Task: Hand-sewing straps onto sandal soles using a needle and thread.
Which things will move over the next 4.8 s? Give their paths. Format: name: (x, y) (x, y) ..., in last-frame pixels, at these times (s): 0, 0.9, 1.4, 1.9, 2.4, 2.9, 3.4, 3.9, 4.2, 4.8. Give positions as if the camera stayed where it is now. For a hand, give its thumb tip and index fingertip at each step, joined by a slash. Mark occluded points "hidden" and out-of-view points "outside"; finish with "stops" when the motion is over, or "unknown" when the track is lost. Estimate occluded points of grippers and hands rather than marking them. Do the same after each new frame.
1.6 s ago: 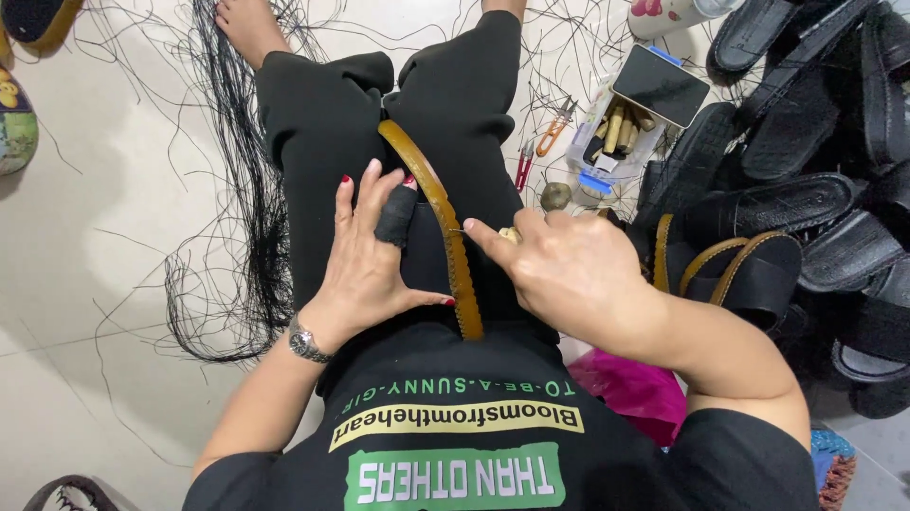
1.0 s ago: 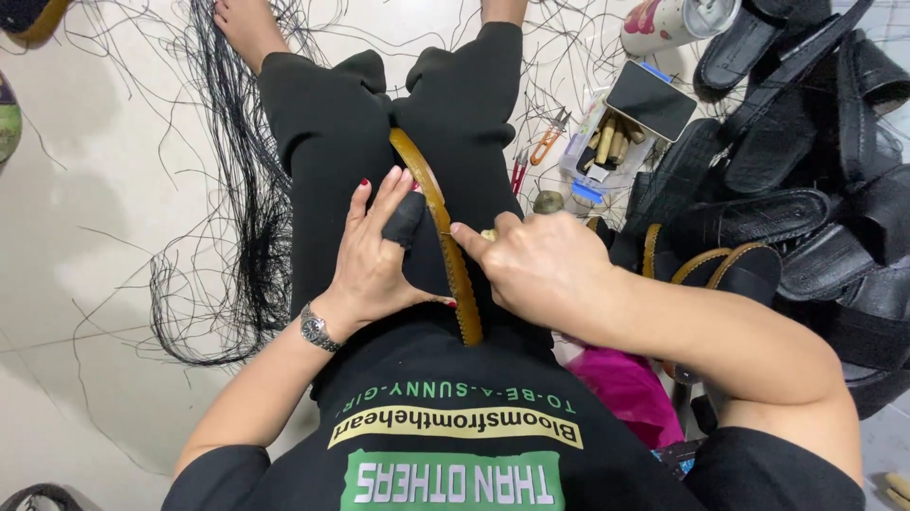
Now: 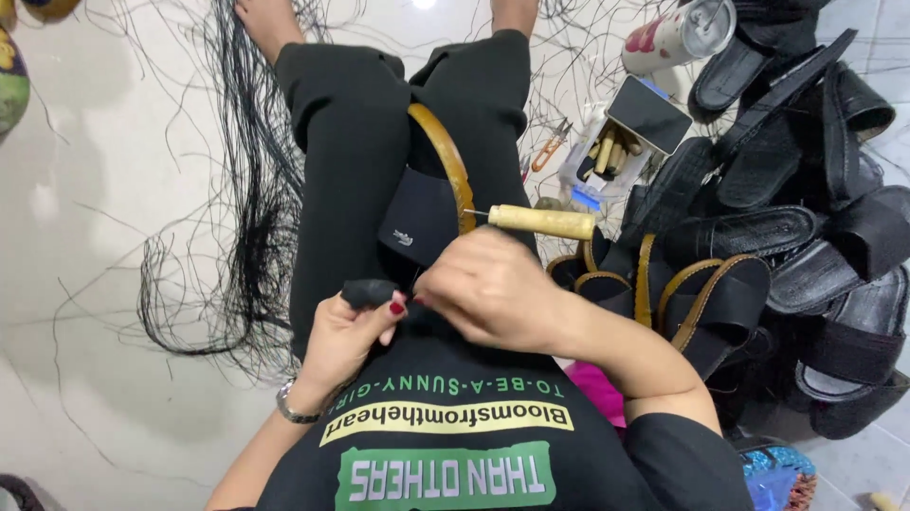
black slide sandal with tan sole: (434, 210) (434, 210) (434, 210) (434, 210) (434, 210) (434, 210) (434, 210) (434, 210) (465, 236) (468, 241)
wooden-handled sewing awl: (536, 221) (570, 272) (596, 240) (547, 242) (784, 195) (547, 242) (531, 184) (533, 220) (534, 221) (524, 222)
black sewing thread strand: (408, 294) (385, 263) (373, 257) (375, 256) (513, 218) (417, 298) (480, 203) hidden hidden hidden
left hand: (398, 303)/(400, 300) (370, 280)/(363, 263) (355, 266)/(345, 246) (355, 266)/(341, 250) (289, 290)/(276, 271) (388, 342)/(407, 319) (419, 315)/(385, 349) (360, 253)/(266, 169) (459, 303)/(441, 181) (467, 290)/(445, 198)
right hand: (431, 283)/(426, 280) (600, 289)/(573, 257) (536, 267)/(540, 241) (533, 233)/(520, 215) (764, 178)/(737, 147) (512, 246)/(509, 245) (491, 183)/(497, 191) (528, 232)/(493, 213) (533, 231)/(496, 221) (511, 232)/(494, 213)

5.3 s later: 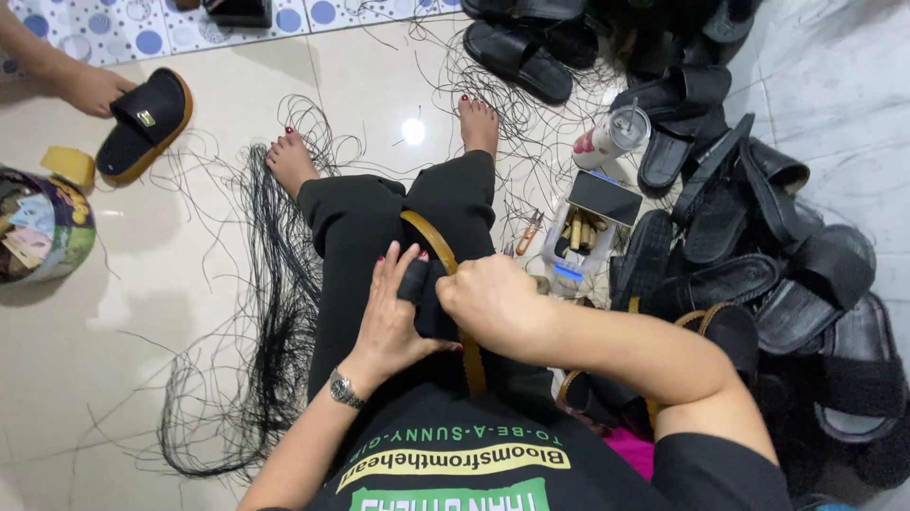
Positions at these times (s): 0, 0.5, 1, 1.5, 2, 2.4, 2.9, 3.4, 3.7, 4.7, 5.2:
black slide sandal with tan sole: (438, 301) (418, 281) stops
wooden-handled sewing awl: (481, 291) (505, 264) (505, 264) (505, 264) (480, 256) (521, 295) (534, 280) (731, 196) (541, 269) (492, 253) (497, 280)
black sewing thread strand: hidden hidden (408, 348) (393, 355) (433, 305) (462, 269) (471, 276) (495, 306) (479, 281) hidden hidden
left hand: (454, 349)/(420, 261) (375, 381)/(384, 361) (401, 385)/(402, 377) (396, 377)/(398, 371) (423, 328)/(415, 324) (347, 346)/(342, 332) (345, 343)/(336, 330) (217, 400)/(209, 396) (294, 347)/(280, 351) (403, 364)/(376, 400) (310, 325)/(257, 296)
right hand: (461, 286)/(464, 286) (440, 312)/(432, 291) (406, 352)/(417, 355) (389, 353)/(396, 353) (459, 266)/(454, 266) (533, 297)/(508, 274) (505, 273)/(507, 279) (692, 169)/(686, 168) (504, 255)/(499, 243) (460, 255)/(465, 268) (501, 283)/(466, 258)

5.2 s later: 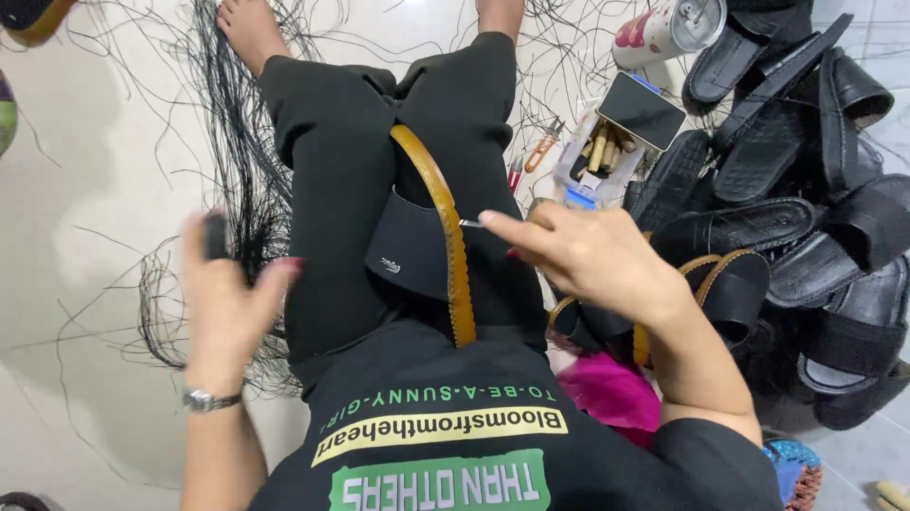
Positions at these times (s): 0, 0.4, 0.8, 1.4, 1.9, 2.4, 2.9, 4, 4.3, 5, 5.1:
wooden-handled sewing awl: (519, 233) (523, 223) (512, 223) (495, 225) (514, 224) (528, 216) (528, 216) (489, 249) (518, 248) (492, 229) (487, 235)
black sewing thread strand: hidden hidden hidden hidden hidden (391, 295) (383, 325) (395, 302) (398, 297) (442, 268) (449, 264)
left hand: (295, 264)/(229, 225) (441, 306)/(420, 192) (445, 302)/(428, 182) (461, 294)/(424, 201) (361, 335)/(357, 322) (363, 347)/(365, 341) (380, 335)/(379, 326) (402, 305)/(399, 297) (387, 322)/(383, 316) (425, 273)/(413, 283) (419, 284)/(417, 286)
right hand: (530, 245)/(492, 212) (515, 235)/(484, 212) (519, 240)/(483, 208) (486, 238)/(469, 230) (484, 244)/(476, 213) (408, 311)/(406, 308) (396, 314)/(387, 314) (481, 253)/(464, 228) (421, 300)/(398, 267) (491, 225)/(488, 223) (493, 233)/(487, 227)

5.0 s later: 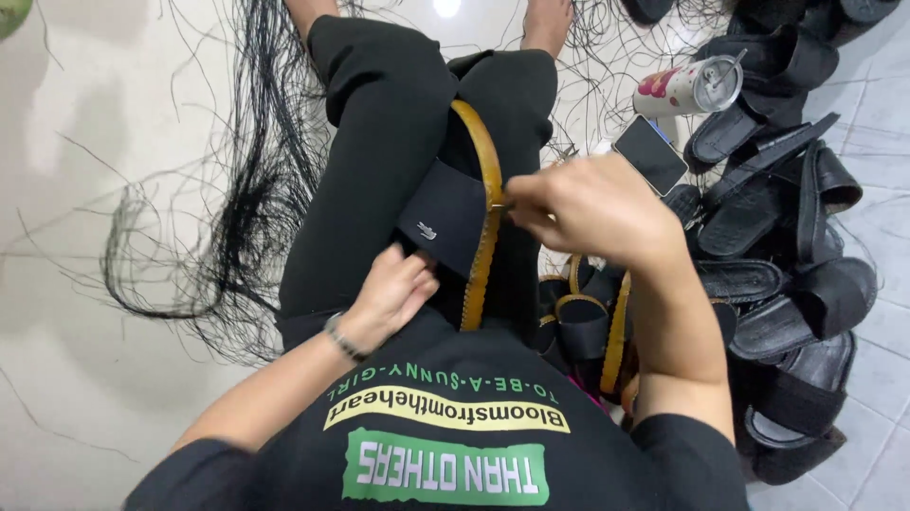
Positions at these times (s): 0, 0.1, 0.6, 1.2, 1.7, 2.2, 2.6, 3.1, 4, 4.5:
black slide sandal with tan sole: (461, 216) (461, 222) (460, 221) (460, 221) (460, 221) (460, 221) (460, 221) (460, 221) (486, 214) (491, 216)
wooden-handled sewing awl: (540, 212) (533, 216) (593, 270) (604, 229) (809, 209) (564, 231) (579, 214) (564, 207) (599, 216) (621, 222)
black sewing thread strand: (470, 247) (477, 244) (514, 228) (534, 213) (519, 215) (512, 225) (514, 201) hidden hidden (307, 118)
left hand: (444, 253)/(431, 260) (436, 262)/(435, 264) (371, 266)/(365, 246) (389, 263)/(387, 245) (190, 270)/(181, 274) (392, 288)/(384, 273) (397, 280)/(395, 229) (399, 285)/(365, 321) (485, 246)/(477, 249) outside
right hand: (530, 211)/(527, 210) (530, 220)/(524, 214) (600, 289)/(591, 257) (580, 232)/(576, 223) (797, 171)/(794, 175) (517, 240)/(520, 200) (527, 200)/(530, 212) (514, 206)/(519, 209) (541, 236)/(543, 233) (591, 247)/(585, 206)

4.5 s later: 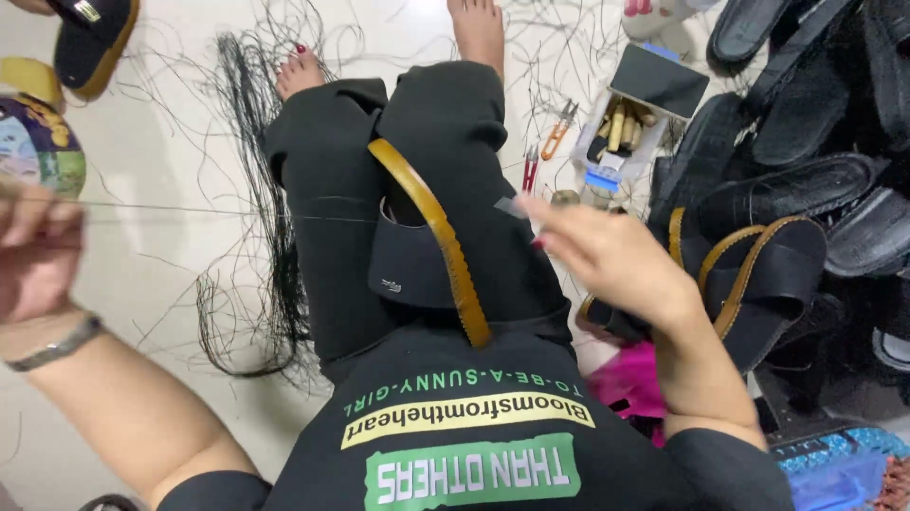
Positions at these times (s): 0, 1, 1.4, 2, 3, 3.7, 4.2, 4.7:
black slide sandal with tan sole: (424, 248) (430, 264) (427, 268) (417, 243) stops
wooden-handled sewing awl: (547, 220) (492, 261) (471, 259) (457, 263) (481, 276) (473, 238) (478, 229) (713, 171)
black sewing thread strand: (235, 213) hidden hidden hidden (421, 229) (383, 201) (393, 206) hidden
left hand: outside/(8, 161) (406, 204)/(377, 173) (409, 203)/(349, 189) (369, 253)/(338, 260) (391, 238)/(398, 229) (360, 203)/(355, 179) (358, 206)/(344, 174) (345, 213)/(324, 230)
right hand: (545, 243)/(520, 203) (503, 280)/(465, 234) (470, 273)/(451, 237) (455, 278)/(448, 251) (497, 295)/(474, 240) (458, 243)/(454, 222) (488, 219)/(470, 199) (664, 171)/(686, 153)

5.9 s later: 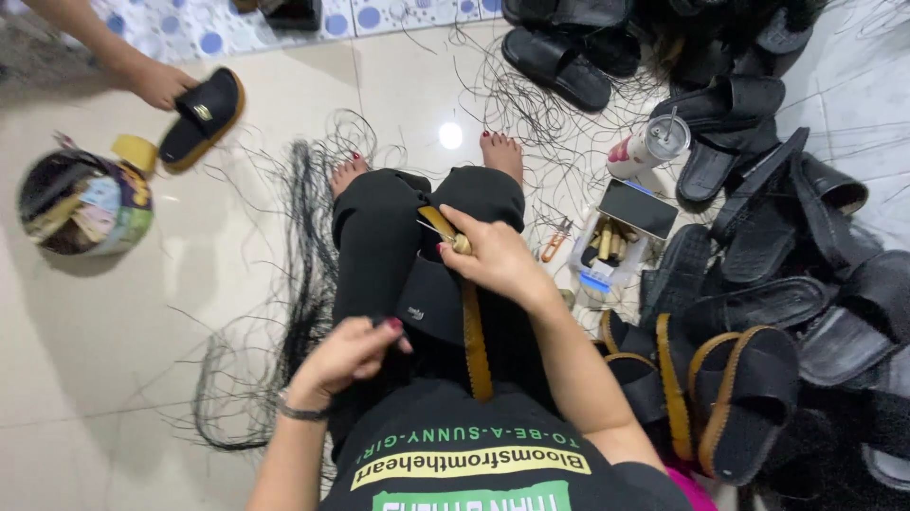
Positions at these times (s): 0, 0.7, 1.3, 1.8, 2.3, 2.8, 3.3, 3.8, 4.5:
black slide sandal with tan sole: (446, 301) (428, 267) (434, 269) (449, 277) (453, 294) (454, 299) (461, 303) (459, 302) (449, 298)
wooden-handled sewing awl: (458, 243) (447, 237) (463, 241) (580, 292) (520, 309) (526, 316) (511, 317) (509, 320) (488, 314)
left hand: (396, 316)/(380, 350) (419, 289)/(413, 311) (422, 304)/(417, 321) (234, 310)/(234, 290) (440, 274)/(453, 218) (457, 264)/(462, 227) (482, 261)/(461, 237) (474, 264)/(459, 237) (464, 262)/(444, 244)
right hand: (443, 251)/(443, 210) (444, 226)/(427, 178) (448, 241)/(440, 193) (553, 305)/(561, 253) (512, 319)/(486, 287) (517, 326)/(491, 290) (516, 329)/(496, 294) (508, 329)/(492, 296) (487, 323)/(482, 301)

